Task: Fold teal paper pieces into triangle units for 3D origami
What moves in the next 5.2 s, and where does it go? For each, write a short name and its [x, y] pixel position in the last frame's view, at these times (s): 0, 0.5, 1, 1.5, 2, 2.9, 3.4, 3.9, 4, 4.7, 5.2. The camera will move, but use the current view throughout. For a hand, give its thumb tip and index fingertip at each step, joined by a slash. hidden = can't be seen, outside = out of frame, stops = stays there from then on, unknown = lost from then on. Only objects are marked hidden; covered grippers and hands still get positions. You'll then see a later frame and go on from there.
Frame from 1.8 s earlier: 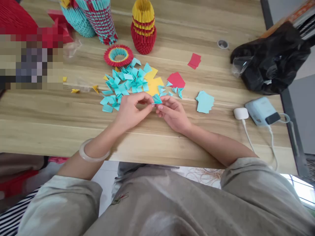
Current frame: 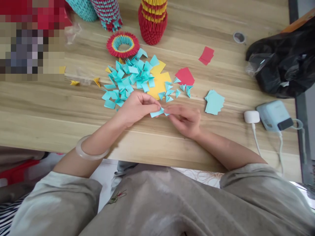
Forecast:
teal folded paper piece: [158, 113] [158, 115] [162, 113] [163, 115] [163, 116] [164, 108] stops
left hand: [161, 108]/[160, 110] [165, 108]/[161, 110] [161, 110]/[159, 112] [162, 112]/[161, 113] [160, 115]/[158, 118] [164, 105]/[166, 102] [166, 108]/[169, 103] [166, 110]/[170, 104] [166, 110]/[170, 105] [168, 114]/[160, 101] [165, 106]/[164, 107]
right hand: [168, 114]/[161, 116] [167, 117]/[160, 119] [170, 107]/[163, 109] [162, 114]/[165, 119] [163, 111]/[165, 115] [164, 113]/[162, 109] [169, 108]/[172, 110] [168, 108]/[172, 110] [168, 107]/[172, 109] [165, 111]/[172, 110] [169, 104]/[170, 109]

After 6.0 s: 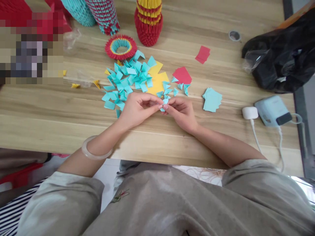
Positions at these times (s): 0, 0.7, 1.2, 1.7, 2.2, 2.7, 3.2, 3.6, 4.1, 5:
teal folded paper piece: [164, 104] [163, 110] [162, 109] [163, 111] [163, 110] [162, 110] [161, 101] [161, 101] [162, 102] [164, 102]
left hand: [165, 106]/[165, 104] [163, 107]/[164, 107] [163, 107]/[163, 106] [164, 107]/[165, 107] [164, 106]/[165, 107] [163, 106]/[166, 107] [162, 102]/[162, 97] [162, 104]/[163, 96] [164, 105]/[166, 100] [163, 105]/[165, 102]
right hand: [163, 106]/[164, 110] [164, 105]/[165, 107] [167, 108]/[164, 110] [163, 107]/[165, 108] [164, 107]/[166, 109] [163, 106]/[165, 109] [165, 105]/[162, 102] [162, 108]/[162, 107] [163, 108]/[163, 109] [164, 105]/[166, 108]

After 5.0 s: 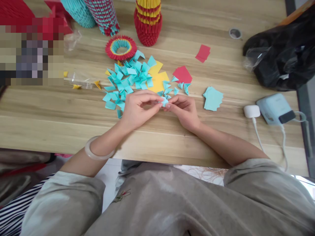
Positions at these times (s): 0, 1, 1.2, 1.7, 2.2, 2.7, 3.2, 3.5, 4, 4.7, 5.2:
teal folded paper piece: [164, 102] [163, 106] [164, 106] [162, 106] [160, 108] [158, 110] [160, 106] [159, 106] [161, 111] [162, 107] [164, 107]
left hand: [163, 105]/[165, 102] [163, 106]/[165, 105] [163, 107]/[165, 106] [164, 108]/[163, 105] [162, 109]/[162, 105] [162, 108]/[162, 105] [163, 108]/[162, 105] [163, 108]/[162, 105] [162, 114]/[159, 112] [162, 107]/[161, 106] [160, 109]/[164, 111]
right hand: [164, 105]/[166, 108] [163, 106]/[166, 108] [163, 107]/[166, 108] [162, 110]/[165, 109] [163, 112]/[161, 114] [164, 114]/[158, 115] [163, 110]/[162, 115] [163, 109]/[162, 116] [162, 110]/[161, 110] [163, 105]/[165, 106] [163, 106]/[166, 108]

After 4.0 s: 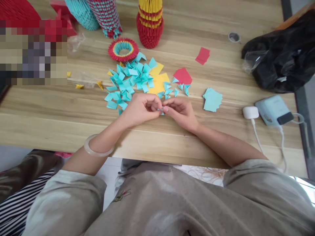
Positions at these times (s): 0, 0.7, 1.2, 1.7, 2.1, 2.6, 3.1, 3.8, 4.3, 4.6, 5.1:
teal folded paper piece: [161, 111] [163, 106] [164, 106] [165, 107] [164, 106] [165, 108] [165, 111] [165, 107] [165, 110] [165, 108] [167, 108]
left hand: [163, 113]/[160, 111] [163, 107]/[162, 106] [161, 109]/[165, 111] [162, 110]/[164, 113] [163, 105]/[161, 104] [168, 109]/[163, 104] [168, 112]/[164, 107] [167, 110]/[161, 109] [167, 111]/[164, 109] [168, 108]/[164, 109] [165, 111]/[167, 113]
right hand: [163, 109]/[162, 109] [163, 105]/[166, 106] [163, 106]/[166, 108] [163, 107]/[168, 107] [164, 109]/[167, 102] [164, 110]/[168, 108] [165, 109]/[169, 108] [166, 106]/[167, 103] [166, 108]/[168, 106] [166, 107]/[169, 105] [168, 105]/[170, 103]

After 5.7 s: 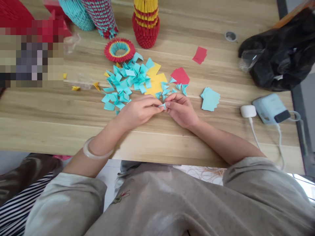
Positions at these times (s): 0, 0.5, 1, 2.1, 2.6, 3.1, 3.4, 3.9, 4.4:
teal folded paper piece: [163, 106] [163, 107] [160, 107] [163, 104] [165, 106] [165, 109] [163, 105] [163, 105] [165, 100]
left hand: [161, 110]/[163, 113] [165, 113]/[158, 106] [162, 108]/[153, 106] [165, 106]/[159, 105] [160, 106]/[163, 106] [164, 111]/[163, 109] [162, 107]/[162, 107] [160, 107]/[163, 107] [142, 90]/[143, 89]
right hand: [165, 103]/[168, 102] [163, 108]/[170, 104] [161, 110]/[164, 105] [163, 108]/[166, 105] [164, 108]/[165, 107] [163, 110]/[166, 110] [164, 108]/[163, 109] [162, 109]/[161, 108] [169, 96]/[173, 107]

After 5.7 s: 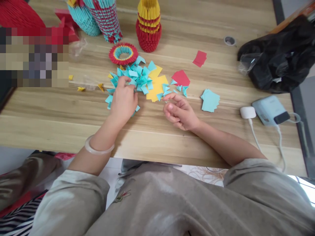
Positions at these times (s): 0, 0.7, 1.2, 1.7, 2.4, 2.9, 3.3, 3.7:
teal folded paper piece: [132, 83] [167, 105] [163, 103] [159, 101] [162, 103] stops
left hand: [136, 94]/[137, 93] [165, 112]/[171, 114] [159, 101]/[161, 102] [160, 105]/[158, 97] [164, 106]/[166, 102] [163, 108]/[166, 103] [162, 110]/[164, 100] [161, 109]/[161, 100]
right hand: [168, 104]/[164, 102] [169, 95]/[164, 99] [162, 109]/[163, 106] [166, 107]/[162, 109] [166, 104]/[169, 107] [165, 104]/[170, 108] [160, 114]/[169, 108] [161, 113]/[167, 103]

